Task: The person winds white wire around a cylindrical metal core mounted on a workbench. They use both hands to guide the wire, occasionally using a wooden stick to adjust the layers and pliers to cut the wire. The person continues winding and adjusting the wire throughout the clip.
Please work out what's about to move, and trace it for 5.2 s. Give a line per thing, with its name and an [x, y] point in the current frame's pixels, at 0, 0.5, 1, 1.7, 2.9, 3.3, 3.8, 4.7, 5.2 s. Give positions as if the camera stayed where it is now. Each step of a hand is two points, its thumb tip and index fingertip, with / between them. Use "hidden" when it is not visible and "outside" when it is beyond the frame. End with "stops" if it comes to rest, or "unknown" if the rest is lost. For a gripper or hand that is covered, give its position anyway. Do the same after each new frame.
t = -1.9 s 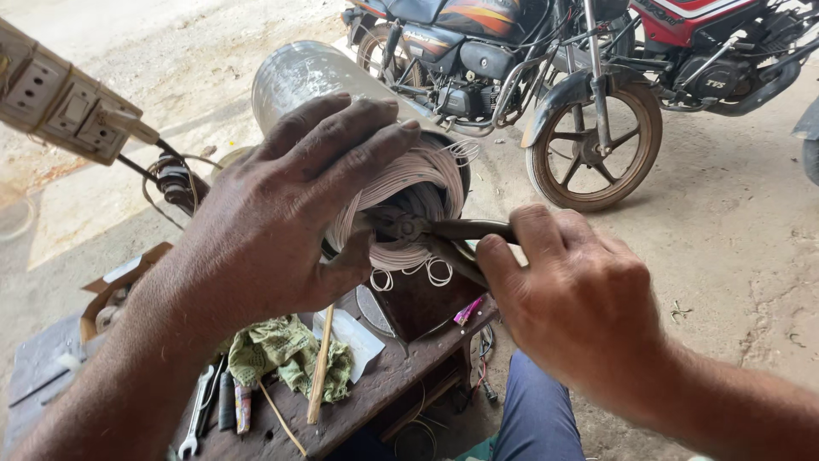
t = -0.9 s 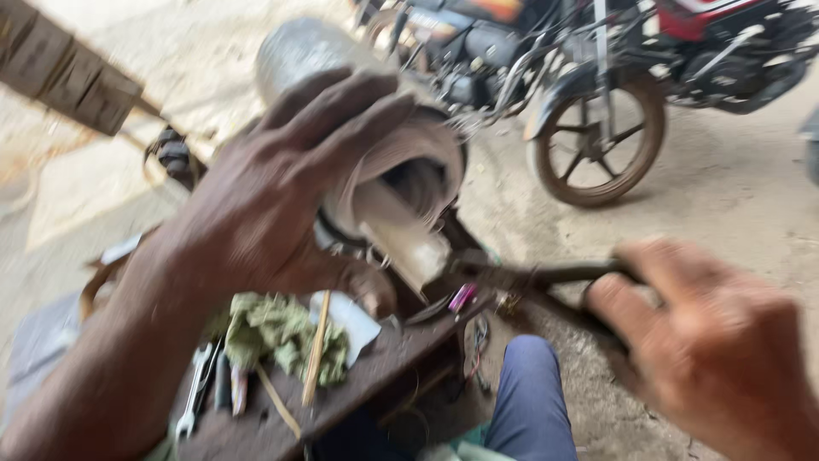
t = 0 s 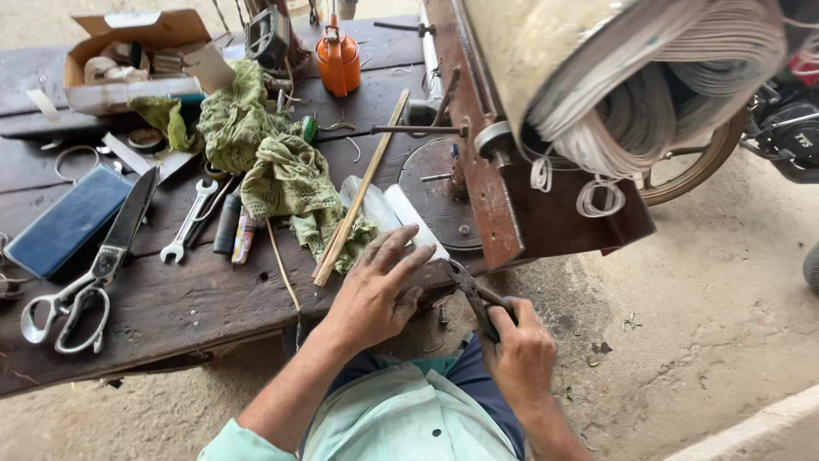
metal pliers: [480, 301] [470, 285] [459, 268] [446, 248] [438, 230] [462, 240] [389, 217] [413, 226] [413, 226]
white plastic insulation strip: [416, 224] [387, 240] [370, 227] stops
long bamboo stick: [363, 186] [363, 186] [347, 156] [379, 141] [372, 185] stops
green patterned rag: [301, 192] [301, 192] [287, 178] [293, 183] [306, 192] [305, 190] [308, 199] stops
left hand: [413, 291]/[428, 247] [396, 290]/[396, 273] [359, 257]/[358, 237] [333, 253]/[331, 207] [332, 262]/[326, 227] [333, 258]/[325, 224] [339, 261]/[327, 226] [200, 248]/[190, 239] [201, 246]/[179, 234]
right hand: [481, 327]/[490, 313] [505, 313]/[492, 288] [490, 287]/[480, 269] [486, 252]/[474, 251] [480, 236]/[466, 227] [471, 275]/[479, 252] [397, 249]/[401, 223] [570, 287]/[577, 278] [506, 307]/[508, 289]

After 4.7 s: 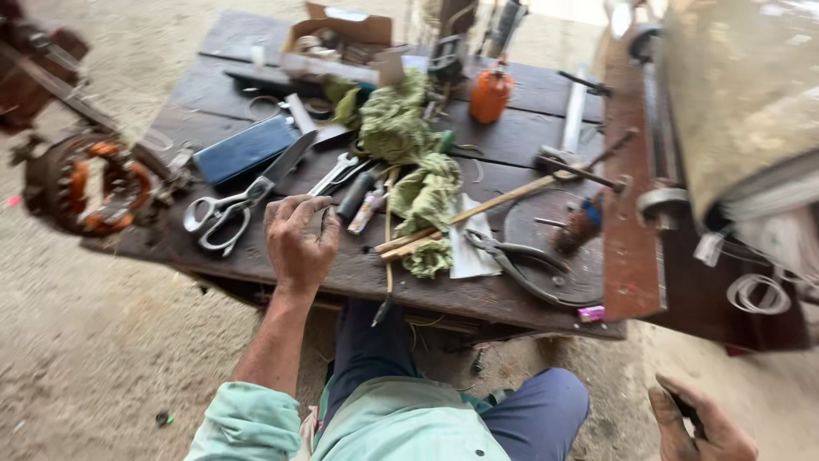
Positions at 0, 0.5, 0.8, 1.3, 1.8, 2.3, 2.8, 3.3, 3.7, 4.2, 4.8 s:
thin black wedge strip: hidden hidden hidden [320, 206] [729, 376] outside outside outside outside outside outside
left hand: [331, 210]/[327, 200] [326, 209]/[314, 193] [331, 203]/[321, 194] [342, 205]/[334, 200] [593, 322]/[608, 301] [726, 314]/[731, 258] outside outside outside outside/[813, 364] outside/[797, 366]
right hand: [653, 385]/[665, 380] [574, 377]/[582, 360] [563, 378]/[573, 358] [642, 392]/[652, 378] outside outside outside outside outside outside outside

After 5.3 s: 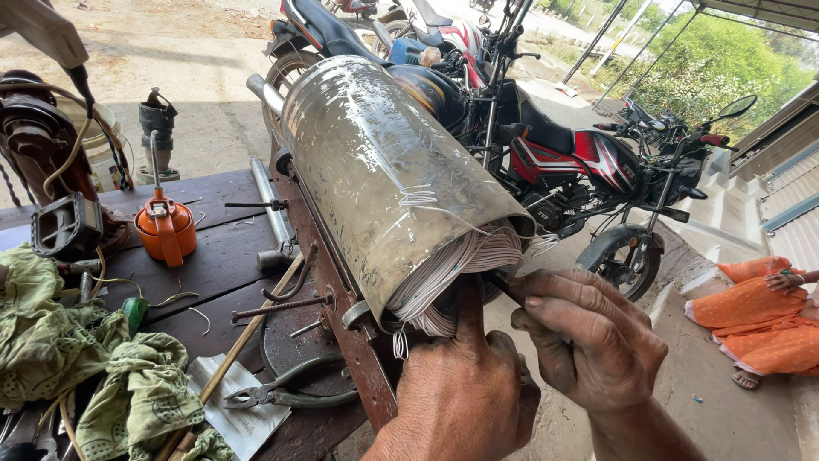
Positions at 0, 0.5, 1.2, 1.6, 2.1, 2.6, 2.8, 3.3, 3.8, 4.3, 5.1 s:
rust-brown swivel cradle stand: [356, 333] [356, 333] [356, 333] [356, 333] [356, 333] [356, 333] [356, 333] [356, 333] [370, 328] [365, 318] [344, 275]
left hand: [517, 386]/[485, 350] [510, 382]/[485, 350] [502, 395]/[477, 347] [502, 392]/[476, 327] [504, 390]/[463, 355] [498, 384]/[455, 374] [503, 388]/[460, 373] [509, 401]/[464, 371] [508, 376]/[485, 359] [503, 378]/[483, 361] [484, 363]/[479, 349]
right hand: [509, 309]/[537, 304] [502, 308]/[530, 301] [498, 321]/[518, 306] [498, 314]/[512, 297] [506, 335]/[506, 304] [501, 308]/[559, 242] [485, 307]/[546, 212] [478, 293]/[522, 208] [476, 270]/[517, 211] [462, 254]/[513, 202] [493, 195]/[503, 166]

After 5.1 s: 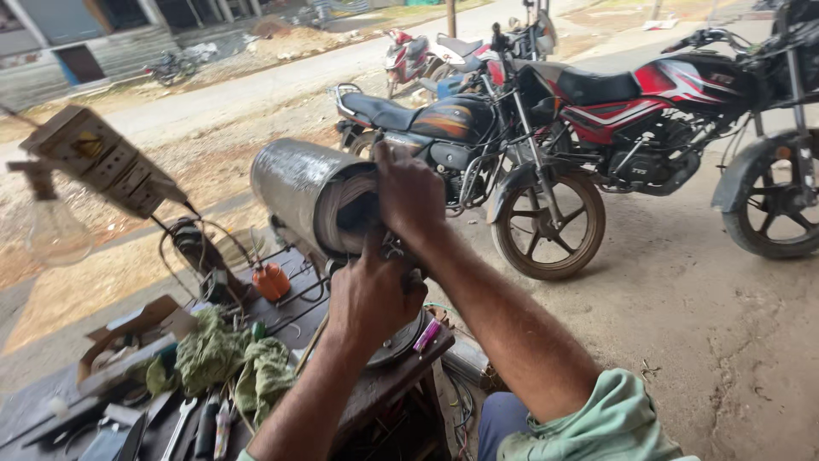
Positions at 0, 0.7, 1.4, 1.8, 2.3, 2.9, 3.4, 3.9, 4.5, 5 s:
metal pliers: [332, 353] [332, 353] [332, 353] [351, 360] [406, 324] [516, 252] [483, 255] [466, 245] [476, 251] [448, 229]
rust-brown swivel cradle stand: [311, 256] [379, 281] stops
left hand: [413, 285]/[408, 277] [243, 424]/[239, 425] [282, 430]/[271, 419] [264, 425]/[254, 403] [404, 336]/[406, 300] [417, 250]/[421, 210] [412, 255]/[403, 215] [413, 241]/[405, 211] [410, 240]/[403, 211] [408, 245]/[406, 207]
right hand: [391, 172]/[388, 151] [460, 374]/[471, 365] [371, 378]/[377, 353] [373, 390]/[387, 377] [506, 386]/[485, 375] [523, 304]/[546, 270] [471, 251]/[494, 233] [460, 238]/[480, 223] [458, 242]/[474, 229] [448, 246]/[463, 230]

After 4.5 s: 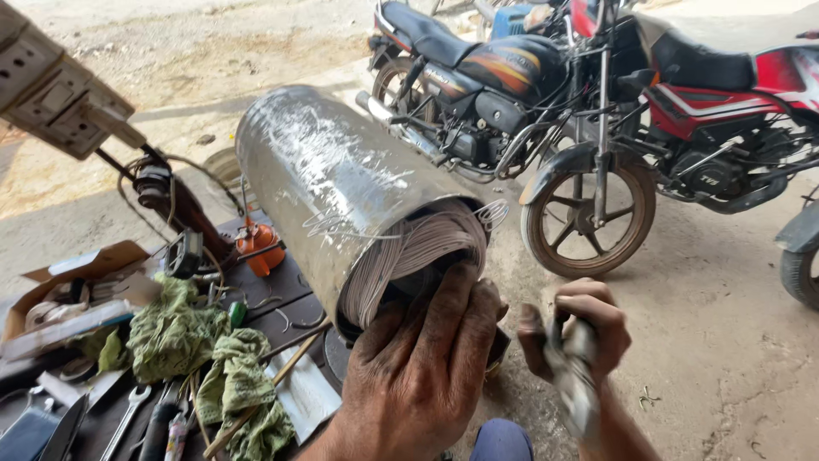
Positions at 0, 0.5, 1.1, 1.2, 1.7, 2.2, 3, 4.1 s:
metal pliers: [576, 371] [522, 298] [594, 435] [531, 453] [399, 407] [344, 394] [346, 392] hidden
long bamboo stick: [275, 380] [275, 380] [275, 380] [275, 380] [289, 360] [296, 345] [275, 376] [275, 376]
left hand: [479, 338]/[479, 287] [470, 337]/[484, 279] [498, 354]/[516, 313] [512, 412]/[506, 364] [250, 394]/[237, 378] [274, 415]/[281, 391] [128, 460]/[118, 460] outside/[385, 460]
right hand: [524, 298]/[556, 292] [506, 296]/[536, 283] [508, 377]/[544, 365] [479, 423]/[504, 401] [409, 439]/[421, 387] [360, 429]/[361, 379] [369, 436]/[372, 388] outside

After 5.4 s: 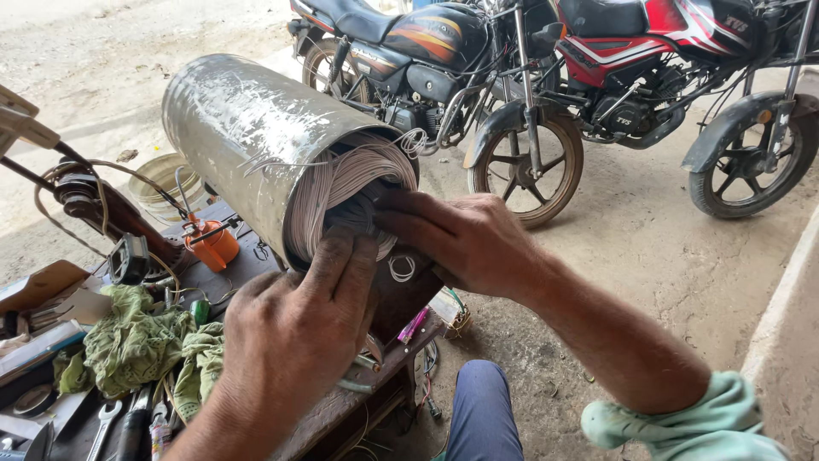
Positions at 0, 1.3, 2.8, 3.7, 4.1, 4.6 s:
metal cylinder with white wire windings: [288, 156] [274, 166] [283, 159] stops
thin grey wedge strip: hidden hidden [387, 274] [350, 277] [350, 274] [357, 275]
left hand: [367, 288]/[366, 242] [334, 329]/[311, 341] [344, 330]/[329, 325] [337, 352]/[321, 356] stops
right hand: [401, 252]/[389, 222] [324, 148]/[304, 116] [403, 289]/[433, 257] [355, 289]/[367, 289] [361, 282]/[371, 277] [366, 289]/[379, 280]

